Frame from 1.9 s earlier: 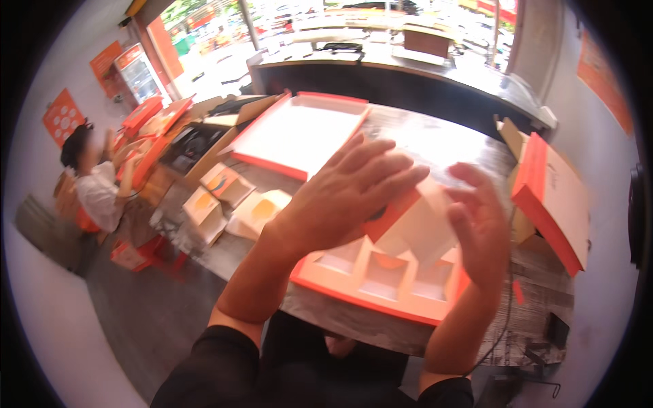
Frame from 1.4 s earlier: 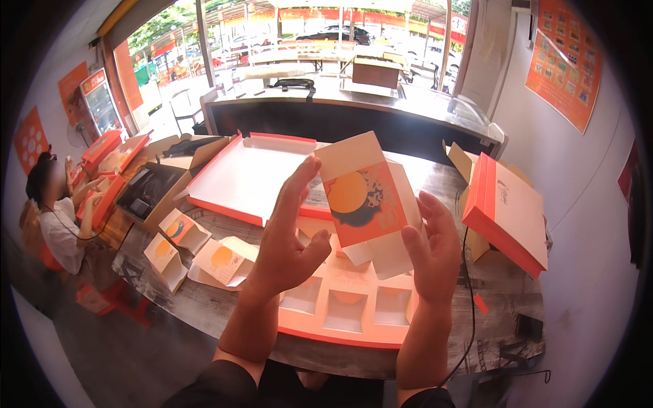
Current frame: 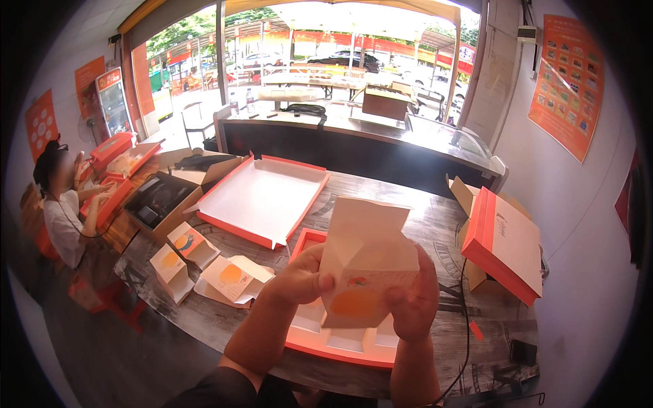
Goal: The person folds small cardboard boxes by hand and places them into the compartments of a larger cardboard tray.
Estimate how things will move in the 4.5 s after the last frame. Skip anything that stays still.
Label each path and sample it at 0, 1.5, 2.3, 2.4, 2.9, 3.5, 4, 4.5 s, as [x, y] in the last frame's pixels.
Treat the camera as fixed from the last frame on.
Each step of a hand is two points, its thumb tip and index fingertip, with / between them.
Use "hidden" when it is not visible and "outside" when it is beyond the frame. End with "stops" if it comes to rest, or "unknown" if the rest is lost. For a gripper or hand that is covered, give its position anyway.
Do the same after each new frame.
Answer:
small folding cardboard box with moon print: [367, 265] [355, 277] [355, 292] [352, 300] [344, 306] [342, 312] [344, 321] [343, 320]
orange six-compartment cardboard tray: [345, 306] [345, 306] [370, 251] [371, 250] [373, 245] stops
left hand: [322, 281]/[362, 252] [338, 283]/[337, 250] [339, 289]/[342, 261] [337, 297]/[341, 271] [334, 301]/[339, 283] [336, 297]/[337, 293] [342, 297]/[340, 299] [339, 291]/[342, 281]
right hand: [387, 289]/[402, 243] [375, 295]/[413, 252] [375, 293]/[376, 279] [382, 291]/[386, 279] [378, 294]/[376, 293] [363, 307]/[366, 292] [363, 308]/[367, 303] [362, 307]/[368, 297]

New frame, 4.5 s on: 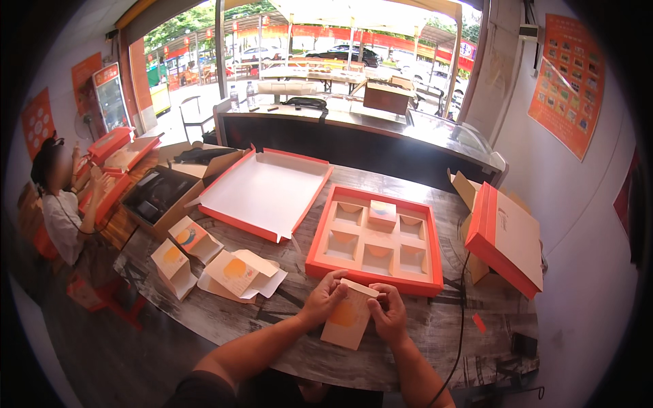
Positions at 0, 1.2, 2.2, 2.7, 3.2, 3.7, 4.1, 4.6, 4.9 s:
small folding cardboard box with moon print: [349, 313] [345, 324] [357, 317] [357, 321] [358, 325] [380, 315] [365, 290] [362, 297] [356, 305]
left hand: [345, 285]/[348, 275] [349, 293]/[353, 289] [355, 300]/[356, 280] [352, 299]/[356, 283] [355, 300]/[362, 292] [353, 315]/[367, 286] [354, 302]/[349, 272] [350, 297]/[351, 284] [349, 293]/[347, 285]
right hand: [369, 300]/[374, 290] [370, 304]/[372, 302] [370, 301]/[371, 289] [373, 300]/[370, 290] [376, 297]/[370, 291] [390, 290]/[377, 290] [395, 286]/[376, 280] [371, 303]/[374, 286] [366, 305]/[370, 298]

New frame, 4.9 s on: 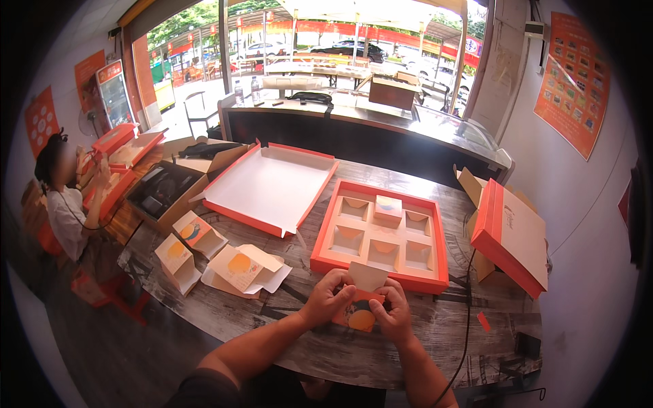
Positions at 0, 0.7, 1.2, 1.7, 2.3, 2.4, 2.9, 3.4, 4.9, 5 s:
small folding cardboard box with moon print: [360, 301] [364, 298] [363, 296] [365, 295] [366, 293] [365, 295] [367, 292] [369, 286] [381, 313] [375, 321]
left hand: [353, 289]/[352, 280] [356, 296]/[351, 282] [357, 296]/[350, 287] [354, 297]/[348, 288] [353, 296]/[347, 296] [354, 296]/[348, 294] [354, 301]/[353, 266] [352, 301]/[353, 268] [353, 319]/[369, 279] [354, 329]/[376, 288]
right hand: [371, 301]/[375, 294] [370, 301]/[381, 290] [376, 300]/[382, 294] [375, 301]/[381, 296] [373, 306]/[381, 298] [370, 311]/[379, 292] [377, 304]/[381, 284] [374, 304]/[391, 271] [388, 293]/[390, 282] [377, 302]/[380, 288]

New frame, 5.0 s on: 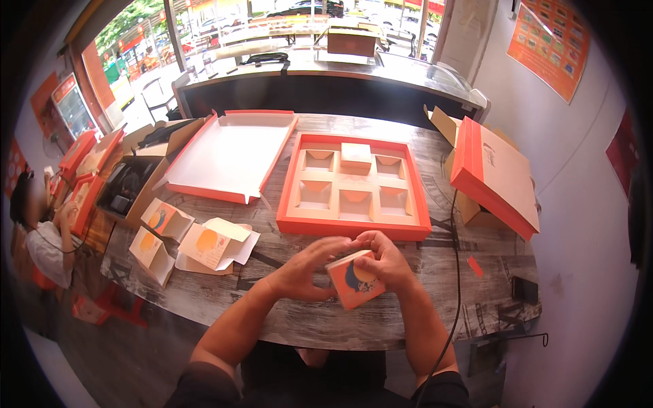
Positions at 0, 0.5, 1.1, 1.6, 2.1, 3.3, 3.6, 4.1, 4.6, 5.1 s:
small folding cardboard box with moon print: [356, 278] [342, 251] [342, 250] [356, 186] [355, 195] [353, 198] [351, 199] [350, 203] [349, 210] [349, 210]
left hand: [334, 290]/[350, 243] [336, 278]/[333, 225] [331, 266]/[333, 244] [349, 206]/[348, 185] [344, 212]/[363, 187] [343, 218]/[359, 192] [357, 219]/[356, 191] [355, 233]/[363, 200] [328, 248]/[335, 212] [197, 271]/[210, 217]
right hand: [355, 258]/[357, 241] [360, 253]/[357, 232] [354, 251]/[361, 222] [358, 246]/[375, 216] [357, 246]/[374, 216] [355, 246]/[376, 215] [355, 246]/[377, 215] [360, 244]/[379, 216] [364, 244]/[374, 224] [363, 245]/[373, 228]

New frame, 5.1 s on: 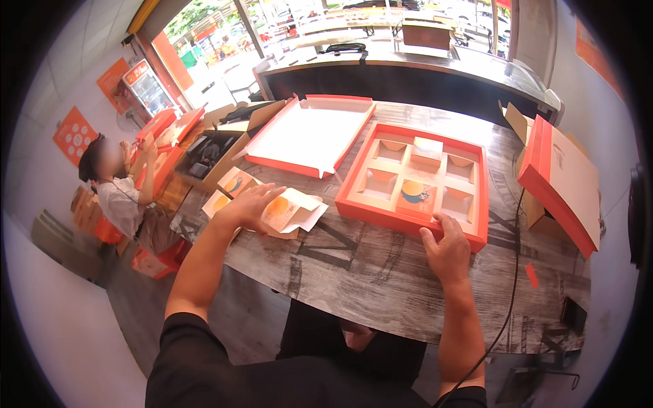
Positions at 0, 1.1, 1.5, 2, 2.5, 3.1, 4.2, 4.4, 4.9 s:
small folding cardboard box with moon print: [288, 210] [370, 182] [408, 201] [419, 212] [405, 228] [399, 232] [401, 245] [394, 247] [393, 255]
left hand: [265, 234]/[285, 187] [330, 221]/[375, 204] [371, 225]/[409, 222] [403, 267]/[408, 210] [386, 222]/[398, 190] [395, 221]/[401, 202] [399, 216]/[404, 201] [400, 219]/[405, 209] [403, 227]/[407, 213]
right hand: [426, 230]/[438, 215] [405, 242]/[428, 203] [407, 243]/[437, 200] [413, 258]/[431, 203] [437, 245]/[411, 228] [431, 244]/[435, 204] [428, 237]/[438, 218] [421, 239]/[427, 225] [425, 239]/[427, 233]

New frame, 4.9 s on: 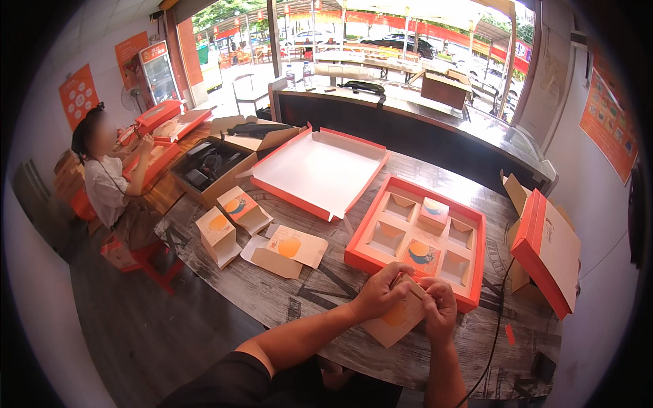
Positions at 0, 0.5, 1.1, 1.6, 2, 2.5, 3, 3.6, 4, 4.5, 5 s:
small folding cardboard box with moon print: [398, 311] [400, 313] [403, 318] [411, 321] [425, 319] [419, 291] [416, 282] [416, 291] [413, 296] [410, 296] [408, 298]
left hand: [405, 284]/[411, 271] [405, 278]/[413, 276] [407, 281]/[416, 285] [413, 292]/[422, 286] [408, 330]/[429, 285] [409, 296]/[410, 269] [401, 280]/[405, 259] [407, 284]/[405, 284] [404, 281]/[401, 266] [404, 280]/[407, 263] [405, 286]/[406, 269]
right hand: [424, 297]/[427, 292] [423, 295]/[425, 291] [429, 292]/[425, 292] [435, 289]/[430, 291] [442, 284]/[435, 288] [447, 292]/[432, 275] [421, 301]/[438, 276] [426, 297]/[433, 285] [426, 297]/[439, 284] [422, 299]/[432, 290] [427, 297]/[432, 294]

